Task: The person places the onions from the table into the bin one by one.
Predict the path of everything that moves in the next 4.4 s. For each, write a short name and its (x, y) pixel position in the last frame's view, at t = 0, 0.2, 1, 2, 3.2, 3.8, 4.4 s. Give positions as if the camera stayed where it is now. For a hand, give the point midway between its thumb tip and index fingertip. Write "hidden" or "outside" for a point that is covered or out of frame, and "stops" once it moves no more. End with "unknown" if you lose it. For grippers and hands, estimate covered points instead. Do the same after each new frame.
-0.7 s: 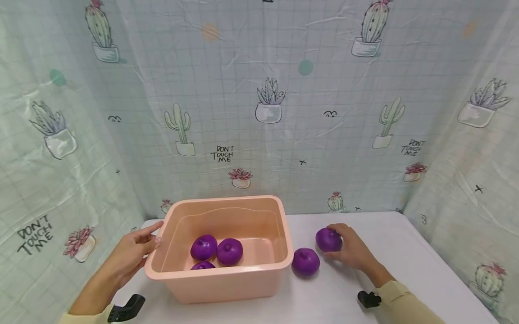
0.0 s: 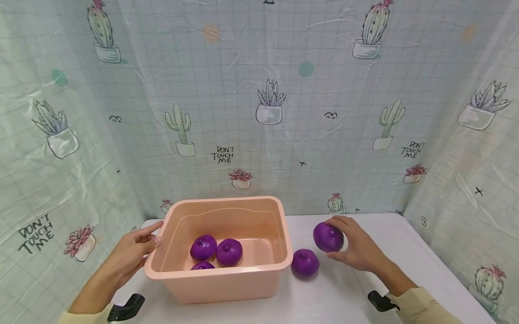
purple onion: (328, 237) (326, 235) (307, 228) (259, 229) (212, 236) (215, 249) (226, 262)
right hand: (326, 241) (325, 239) (305, 234) (255, 236) (206, 242) (210, 251) (222, 266)

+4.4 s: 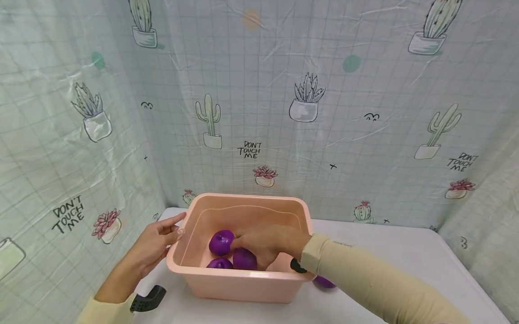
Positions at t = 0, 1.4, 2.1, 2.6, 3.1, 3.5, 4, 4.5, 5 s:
purple onion: (245, 260) (256, 265) stops
purple onion: (324, 282) (324, 282) (324, 282) (331, 274) (330, 278) (333, 280) (347, 283) (353, 286) (341, 280)
right hand: (243, 266) (256, 232) (330, 254) (324, 278) (324, 281) (327, 284) (341, 287) (347, 292) (334, 286)

